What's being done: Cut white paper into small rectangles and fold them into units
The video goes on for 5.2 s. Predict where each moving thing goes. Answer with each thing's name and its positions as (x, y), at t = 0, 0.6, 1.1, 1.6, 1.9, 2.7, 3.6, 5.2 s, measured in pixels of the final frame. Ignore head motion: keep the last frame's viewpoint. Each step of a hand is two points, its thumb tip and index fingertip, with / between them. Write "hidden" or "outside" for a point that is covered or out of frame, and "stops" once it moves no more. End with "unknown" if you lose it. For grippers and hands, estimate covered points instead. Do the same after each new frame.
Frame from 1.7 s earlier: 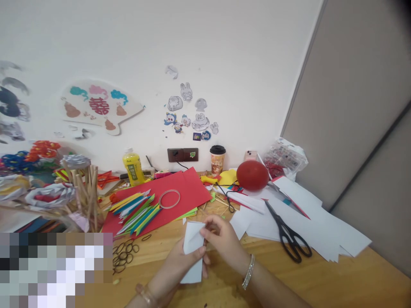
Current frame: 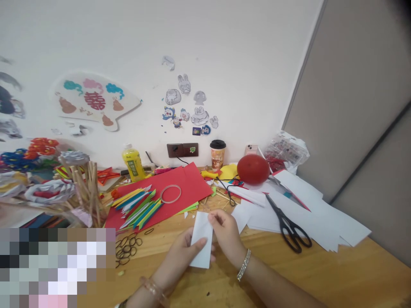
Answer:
black scissors: (286, 222) (286, 222) (286, 222) (286, 222) (286, 222) (286, 222) (286, 222) (204, 234)
white paper sheet: (202, 240) (200, 225) (201, 221) (201, 228) (198, 240) (197, 234) (193, 223) (190, 200)
left hand: (209, 237)/(208, 235) (204, 231)/(206, 234) (200, 231)/(207, 231) (201, 235)/(207, 241) (198, 233)/(202, 243) (189, 219)/(191, 223) (184, 217)/(185, 217) (179, 193)/(184, 196)
right hand: (210, 215)/(209, 222) (205, 220)/(205, 221) (204, 231)/(210, 240) (205, 241)/(212, 250) (203, 253)/(207, 259) (204, 245)/(212, 247) (208, 222)/(217, 233) (216, 265)/(199, 247)

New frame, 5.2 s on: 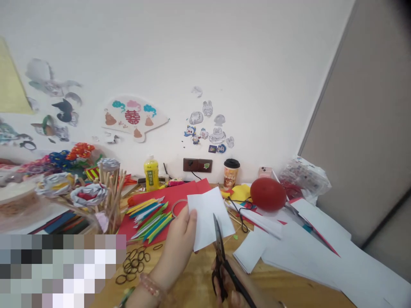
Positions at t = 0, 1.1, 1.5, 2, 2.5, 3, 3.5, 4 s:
left hand: (198, 210)/(202, 214) (200, 217)/(201, 226) (199, 218)/(198, 231) (197, 218)/(195, 231) (195, 217)/(192, 234) (195, 217)/(191, 235) (200, 220)/(199, 235) (199, 220)/(198, 235)
right hand: (234, 301)/(212, 275) (235, 301)/(214, 270) (236, 302)/(218, 272) (231, 297)/(220, 270) (229, 294)/(218, 270) (228, 291)/(220, 267) (230, 288)/(221, 268) (228, 287)/(220, 266)

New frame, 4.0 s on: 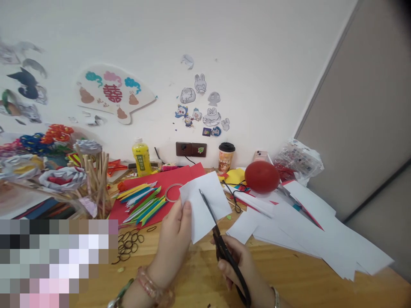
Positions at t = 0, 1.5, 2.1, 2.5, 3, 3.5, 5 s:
black scissors: (220, 240) (228, 243) (215, 259) (267, 230) (294, 245) stops
white paper sheet: (202, 206) (209, 221) (196, 238) (186, 227) (175, 227) (170, 231) (185, 242)
small white paper rectangle: hidden hidden hidden (209, 238) (209, 238) (198, 224) hidden
left hand: (190, 203)/(188, 218) (205, 210)/(206, 215) (196, 228)/(196, 228) (180, 221)/(185, 214) (180, 217)/(181, 217) (175, 220)/(175, 216) (193, 234)/(198, 237)
right hand: (219, 264)/(212, 244) (222, 252)/(218, 251) (205, 266)/(205, 262) (261, 234)/(262, 225) (258, 240)/(252, 231) (216, 235)/(207, 230) (239, 239)/(235, 230)

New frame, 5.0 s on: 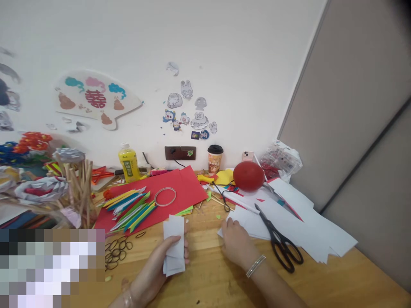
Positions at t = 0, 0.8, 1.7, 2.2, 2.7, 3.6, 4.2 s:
stack of white paper rectangles: (227, 228) (227, 228) (186, 246) (187, 263) (184, 269) (190, 257) (184, 240)
left hand: (182, 236)/(187, 238) (179, 234)/(192, 234) (199, 262)/(198, 231) (197, 274)/(207, 256) (198, 279)/(208, 260) (190, 262)/(198, 257) (183, 242)/(178, 222)
right hand: (228, 237)/(224, 229) (173, 289)/(169, 257) (201, 246)/(200, 247) (194, 268)/(183, 245) (188, 275)/(176, 256) (201, 233)/(202, 246) (200, 244)/(188, 236)

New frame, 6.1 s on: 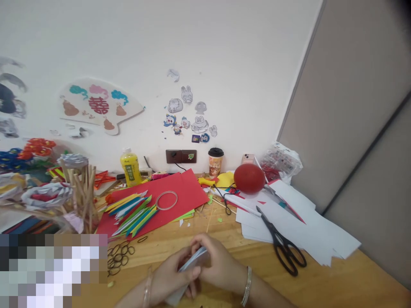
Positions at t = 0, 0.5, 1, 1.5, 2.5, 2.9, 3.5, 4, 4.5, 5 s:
stack of white paper rectangles: (189, 267) (193, 263) (195, 247) (194, 263) (235, 217) (230, 218) stops
right hand: (200, 268)/(192, 245) (204, 244)/(197, 239) (203, 240)/(200, 233) (200, 241)/(200, 233) (245, 213)/(245, 208) unknown

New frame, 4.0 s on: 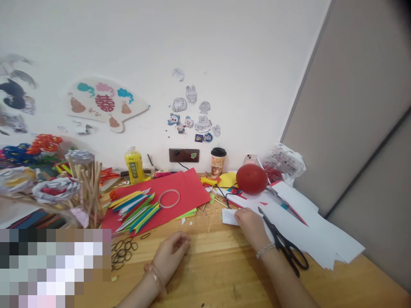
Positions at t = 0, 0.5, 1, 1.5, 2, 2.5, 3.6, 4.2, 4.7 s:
white paper slip: hidden (198, 240) (202, 239) (202, 250) (200, 244) (202, 241) (202, 238) (202, 238) (200, 250)
left hand: (192, 242)/(191, 242) (194, 241)/(195, 233) (199, 252)/(200, 244) (207, 258)/(205, 254) (202, 246)/(200, 254) (201, 247)/(194, 251) (196, 239)/(194, 245) (197, 240)/(193, 243) (204, 252)/(200, 259)
right hand: (238, 215)/(237, 220) (203, 246)/(201, 242) (213, 237)/(209, 215) (204, 236)/(206, 225) (206, 234)/(209, 234) (209, 229)/(213, 234) (212, 224)/(216, 231) (212, 224)/(216, 232) (203, 236)/(211, 242)

